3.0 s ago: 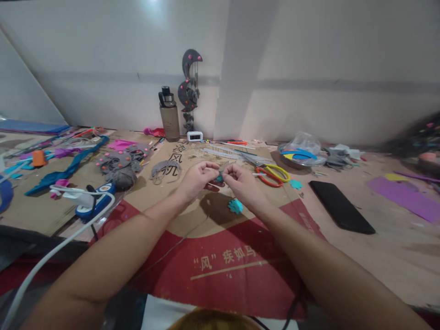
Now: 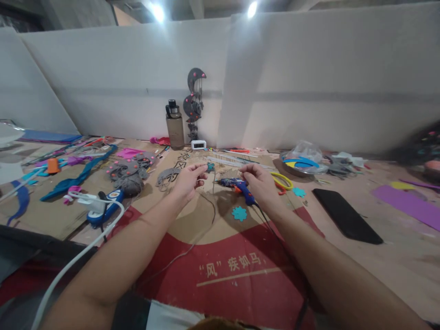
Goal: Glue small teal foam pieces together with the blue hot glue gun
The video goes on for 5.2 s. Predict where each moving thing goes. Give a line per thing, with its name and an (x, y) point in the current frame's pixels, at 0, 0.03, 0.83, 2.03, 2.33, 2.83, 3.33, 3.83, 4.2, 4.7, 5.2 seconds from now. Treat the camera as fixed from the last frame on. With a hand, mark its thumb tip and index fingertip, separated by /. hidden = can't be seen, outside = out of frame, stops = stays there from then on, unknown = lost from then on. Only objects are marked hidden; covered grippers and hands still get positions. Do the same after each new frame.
blue hot glue gun: (239, 187) (239, 187) (248, 170) (243, 170) stops
right hand: (244, 173)/(241, 171) (246, 173)/(243, 171) (249, 183)/(250, 179) (240, 184)/(237, 180) (239, 185)/(236, 181) (239, 187)/(236, 183) (237, 185)/(236, 181) (236, 185)/(237, 180) (236, 185)/(236, 180) (236, 185)/(236, 177) (236, 185)/(236, 176)

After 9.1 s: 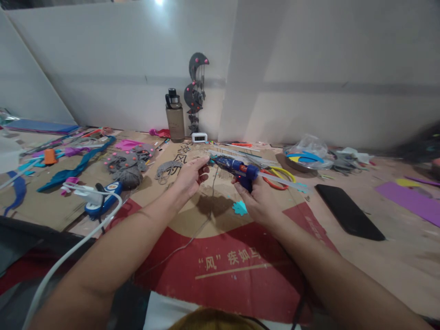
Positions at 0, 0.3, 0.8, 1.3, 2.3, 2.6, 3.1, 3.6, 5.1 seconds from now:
small teal foam flower on gray yarn: (212, 160) (211, 160) (208, 160) (213, 162) (219, 165) (222, 169) (225, 171) (225, 173) (228, 169)
blue hot glue gun: (241, 170) (246, 167) (255, 163) (249, 173) (261, 182) stops
left hand: (210, 157)/(206, 161) (209, 156)/(206, 162) (206, 156)/(204, 162) (213, 158)/(208, 163) (218, 163)/(215, 165) (223, 166)/(219, 169) (223, 167)/(221, 167) (221, 166)/(221, 171) (200, 164)/(202, 167)

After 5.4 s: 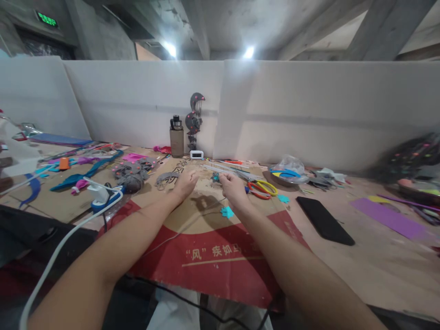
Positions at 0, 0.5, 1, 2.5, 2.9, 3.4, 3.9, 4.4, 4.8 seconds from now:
left hand: (195, 174)/(193, 181) (202, 175)/(199, 184) (206, 178)/(208, 179) (210, 179)/(208, 180) (211, 180)/(209, 181) (213, 181)/(212, 182) (214, 180)/(210, 182) (213, 179)/(208, 177) (214, 179)/(208, 177)
right hand: (218, 172)/(219, 178) (218, 172)/(218, 178) (218, 176)/(219, 181) (213, 179)/(213, 180) (213, 179)/(213, 181) (215, 180)/(215, 183) (215, 178)/(215, 179) stops

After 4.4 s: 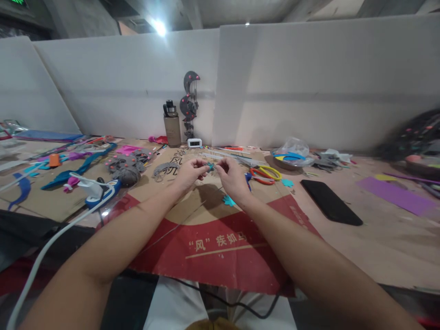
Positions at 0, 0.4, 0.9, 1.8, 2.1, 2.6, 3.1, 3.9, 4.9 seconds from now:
blue hot glue gun: (246, 177) (246, 177) (246, 177) (246, 177) (243, 177) (239, 176) (242, 165) (225, 162) (224, 163)
right hand: (218, 166)/(218, 168) (217, 164)/(216, 170) (217, 164)/(216, 170) (217, 163)/(218, 168) (218, 160)/(219, 165) (235, 180)/(246, 179) (239, 175)/(239, 173) (223, 174)/(222, 165) (221, 174)/(221, 165)

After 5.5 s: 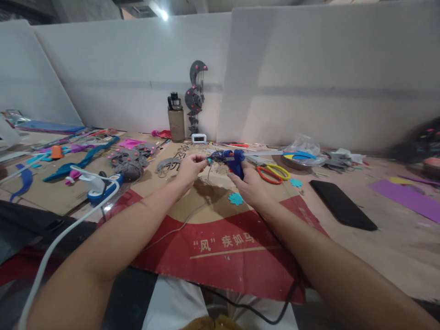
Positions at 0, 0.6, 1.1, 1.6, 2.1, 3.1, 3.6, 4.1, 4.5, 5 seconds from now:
small teal foam flower on gray yarn: (210, 160) (210, 161) (210, 161) (209, 160) (207, 159) (220, 163) (223, 173) (222, 171) (219, 166) (222, 166)
left hand: (211, 161)/(206, 160) (210, 161)/(206, 160) (210, 161)/(206, 160) (210, 161)/(206, 160) (209, 161)/(203, 159) (223, 166)/(216, 165) (226, 167)/(222, 172) (224, 169)/(222, 168) (223, 170)/(221, 167) (224, 168)/(218, 168)

